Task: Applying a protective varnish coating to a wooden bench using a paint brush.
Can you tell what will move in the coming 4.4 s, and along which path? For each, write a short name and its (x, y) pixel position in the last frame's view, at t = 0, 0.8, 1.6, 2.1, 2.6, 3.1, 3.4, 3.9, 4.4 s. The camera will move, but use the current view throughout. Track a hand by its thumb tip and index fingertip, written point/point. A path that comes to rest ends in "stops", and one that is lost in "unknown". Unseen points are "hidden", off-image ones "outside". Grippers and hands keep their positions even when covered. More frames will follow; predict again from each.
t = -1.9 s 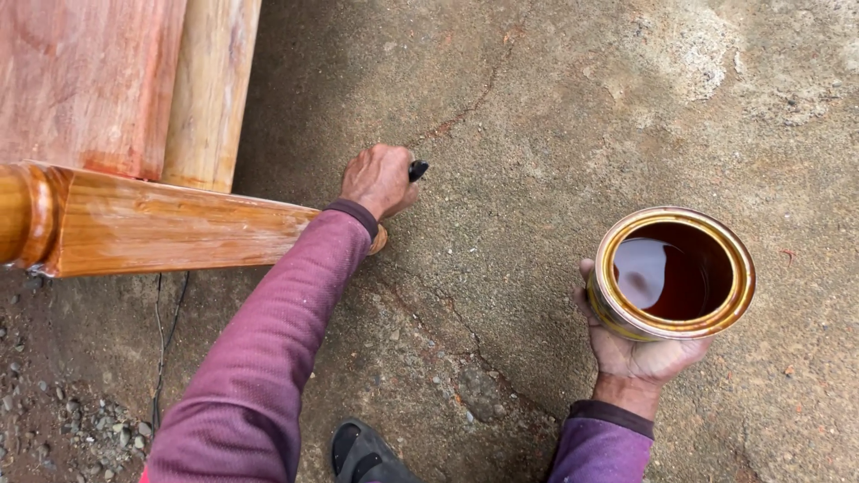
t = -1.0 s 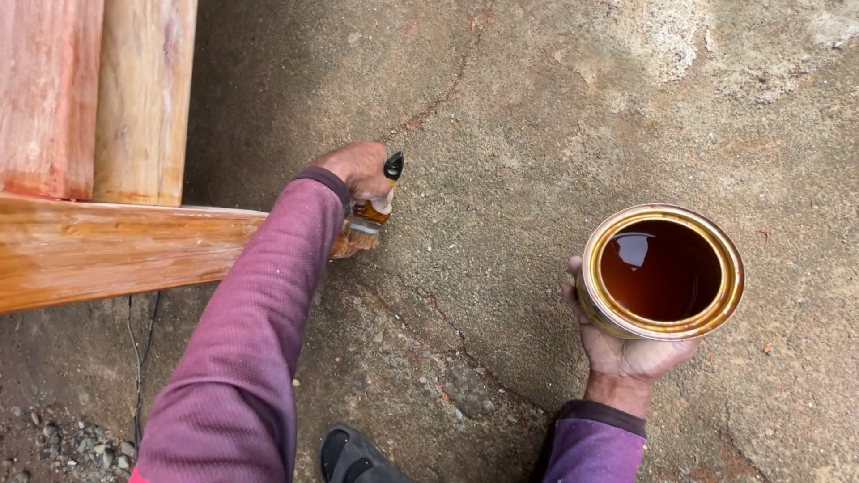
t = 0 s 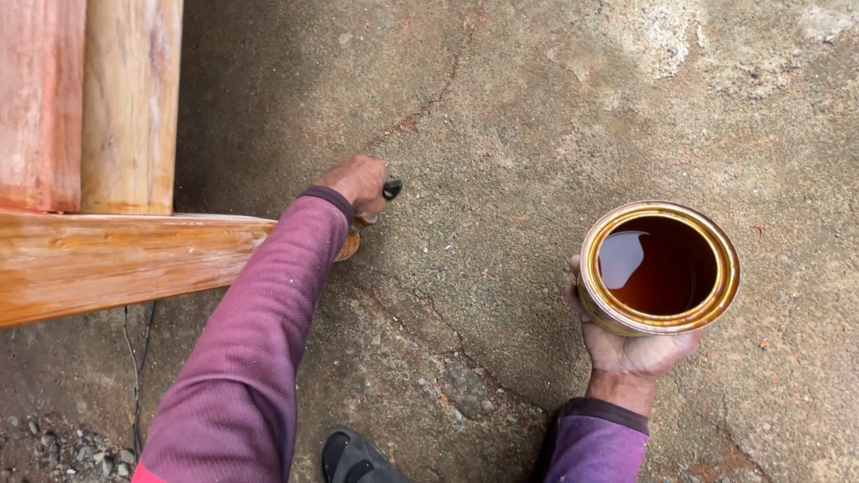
orange-handled paint brush: (376, 201) (360, 329) (328, 308) (315, 336) (282, 334) (265, 364) (254, 230) (267, 269) (150, 310)
open yellow-green varnish can: (656, 270) (630, 274) (543, 259) (531, 269) (547, 266) (549, 260) (544, 260) (597, 252) (599, 254)
left hand: (372, 204)/(373, 204) (360, 346)/(373, 332) (343, 320)/(336, 311) (320, 340)/(314, 330) (304, 350)/(295, 335) (284, 382)/(277, 358) (284, 211)/(268, 231) (338, 264)/(306, 294) (248, 295)/(227, 350)
right hand: (721, 291)/(652, 230) (690, 298)/(603, 232) (582, 287)/(499, 239) (572, 293)/(490, 245) (586, 290)/(499, 234) (593, 292)/(508, 237) (593, 299)/(527, 220) (647, 293)/(594, 204) (653, 303)/(597, 213)

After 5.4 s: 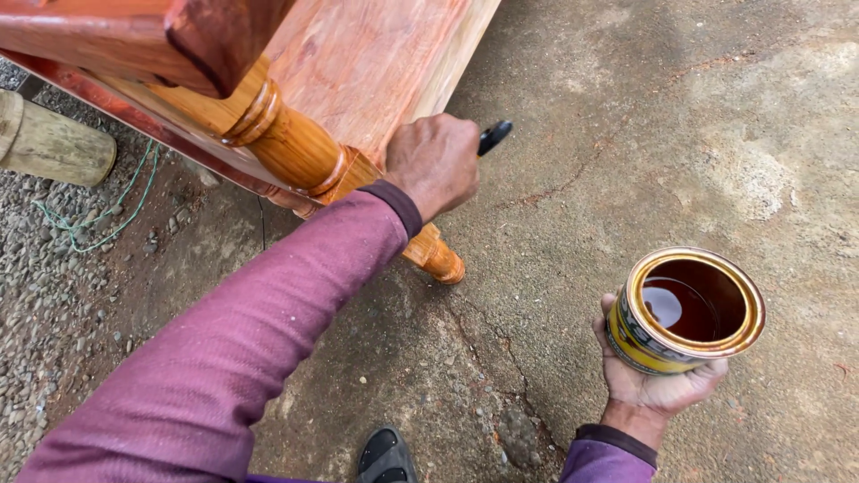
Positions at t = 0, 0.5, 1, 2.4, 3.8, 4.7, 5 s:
orange-handled paint brush: (463, 150) (453, 74) (480, 97) (478, 160) (495, 245) (409, 316) (411, 299)
open yellow-green varnish can: (683, 311) (682, 310) (679, 315) (727, 326) (707, 321) (631, 309) (627, 301)
left hand: (462, 144)/(458, 147) (436, 98)/(426, 83) (448, 104)/(440, 100) (498, 158)/(469, 176) (517, 262)/(495, 269) (418, 331)/(414, 322) (423, 321)/(419, 307)
right hand: (726, 343)/(680, 280) (724, 341)/(676, 283) (721, 344)/(684, 284) (772, 360)/(718, 293) (756, 354)/(696, 296) (675, 332)/(637, 276) (667, 330)/(616, 280)

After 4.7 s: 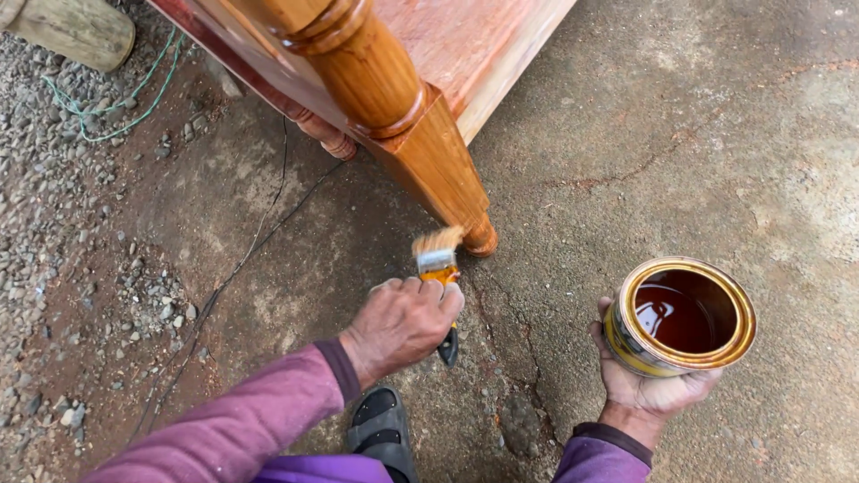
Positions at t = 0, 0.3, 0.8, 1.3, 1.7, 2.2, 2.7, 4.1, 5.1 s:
orange-handled paint brush: (440, 282) (447, 265) (419, 277) (424, 273) (440, 283) (328, 242) (396, 266) (447, 267) (432, 269)
open yellow-green varnish can: (679, 318) (675, 309) (642, 301) (624, 289) (616, 288) (619, 290) (629, 292) (631, 291) (650, 306)
left hand: (447, 299)/(445, 289) (456, 290)/(454, 275) (446, 315)/(429, 284) (445, 306)/(434, 275) (457, 307)/(445, 275) (346, 266)/(327, 243) (415, 267)/(394, 248) (454, 272)/(441, 260) (433, 275)/(432, 269)
right hand: (729, 353)/(691, 284) (716, 348)/(665, 283) (681, 328)/(633, 266) (662, 317)/(624, 258) (654, 314)/(611, 253) (662, 317)/(617, 258) (665, 319)/(630, 259) (670, 325)/(630, 263) (687, 333)/(616, 284)

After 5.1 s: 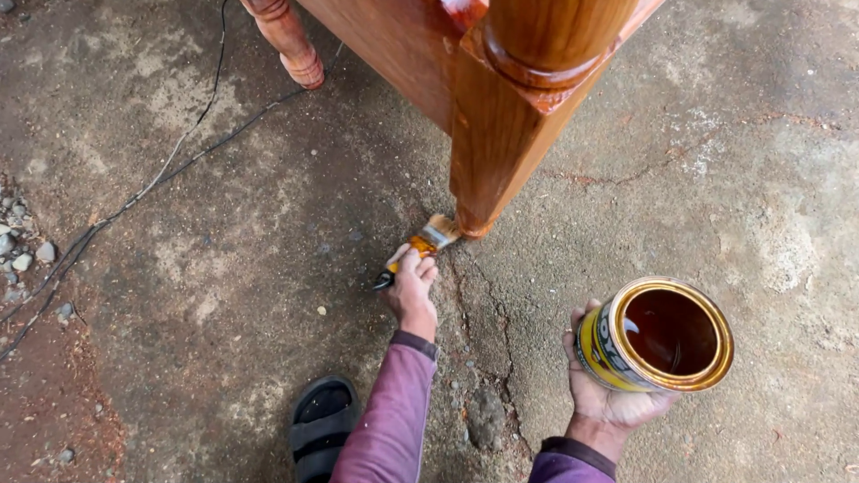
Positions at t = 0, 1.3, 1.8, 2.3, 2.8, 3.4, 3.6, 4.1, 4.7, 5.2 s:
orange-handled paint brush: (419, 248) (426, 245) (409, 159) (453, 179) (435, 188) (421, 206) (413, 226) (401, 240) (499, 262) (484, 254)
open yellow-green varnish can: (654, 337) (639, 332) (659, 336) (663, 339) (653, 334) (650, 326) (656, 327) (681, 348) (698, 364) (752, 388)
left hand: (420, 256)/(417, 247) (410, 238)/(412, 232) (414, 165)/(418, 160) (448, 170)/(453, 170) (434, 188)/(437, 183) (419, 199)/(420, 198) (405, 220)/(407, 216) (398, 241)/(398, 238) (499, 267)/(496, 254) (499, 269)/(488, 267)
right hand: (689, 370)/(619, 307) (665, 358)/(600, 304) (667, 352)/(610, 304) (643, 325)/(610, 299) (635, 320)/(604, 300) (646, 321)/(595, 281) (664, 336)/(607, 282) (709, 384)/(648, 313) (737, 398)/(680, 330) (779, 426)/(723, 349)

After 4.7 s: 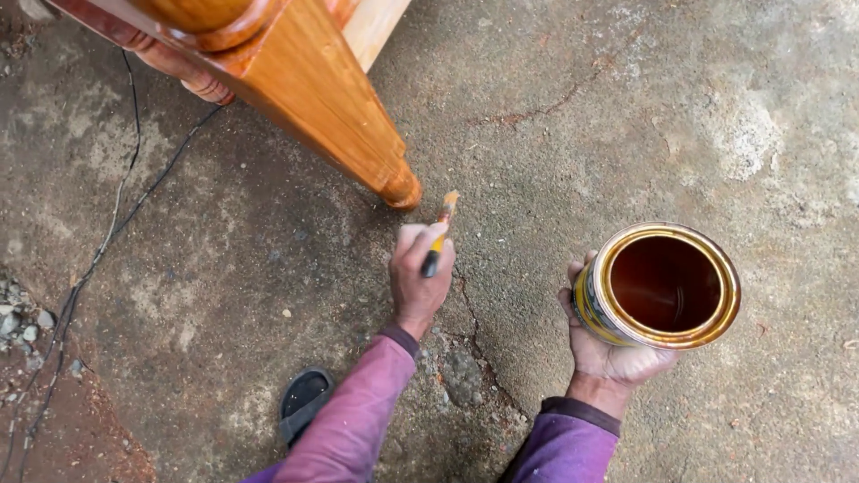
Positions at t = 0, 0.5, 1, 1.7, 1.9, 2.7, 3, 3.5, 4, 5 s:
orange-handled paint brush: (439, 233) (431, 227) (460, 228) (345, 233) (408, 259) (182, 224) (184, 201) outside outside (0, 327)
open yellow-green varnish can: (656, 287) (721, 296) (706, 294) (673, 276) (658, 286) (550, 341) (397, 362) (268, 315) (249, 305) (266, 321)
left hand: (441, 239)/(434, 226) (451, 238)/(440, 239) (471, 234)/(458, 236) (372, 243)/(368, 248) (403, 266)/(398, 269) (185, 231)/(189, 225) (186, 192)/(200, 193) outside outside outside/(29, 310)
right hand: (700, 315)/(634, 254) (753, 332)/(686, 262) (748, 330)/(686, 261) (723, 317)/(675, 244) (711, 319)/(648, 243) (571, 347)/(525, 269) (417, 356)/(397, 257) (303, 325)/(264, 254) (314, 288)/(270, 258) (329, 301)/(289, 270)

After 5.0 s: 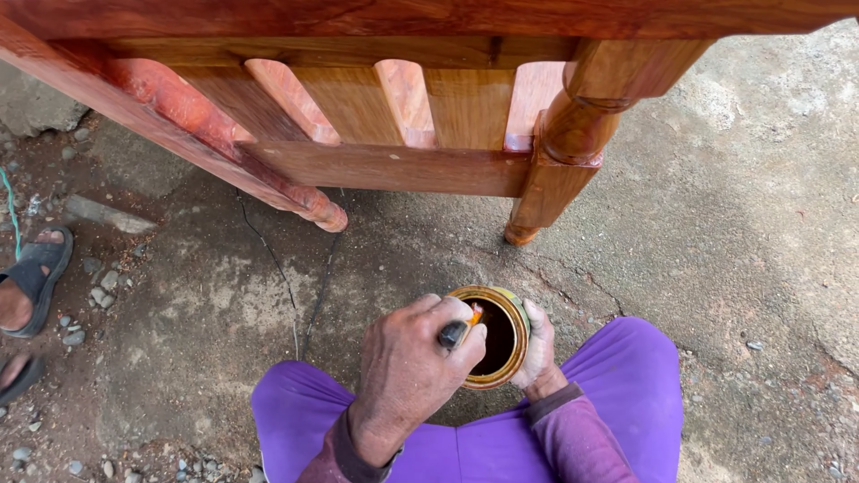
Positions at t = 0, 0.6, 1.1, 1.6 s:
orange-handled paint brush: (468, 323) (443, 320) (401, 318) (423, 330)
open yellow-green varnish can: (485, 337) (486, 330) (491, 313) (486, 307)
left hand: (481, 329)/(472, 312) (456, 332)/(455, 324) (399, 317)/(395, 300) (413, 341)/(408, 326)
right hand: (527, 301)/(483, 296) (533, 299)/(491, 292) (533, 289)/(498, 281) (533, 287)/(497, 278)

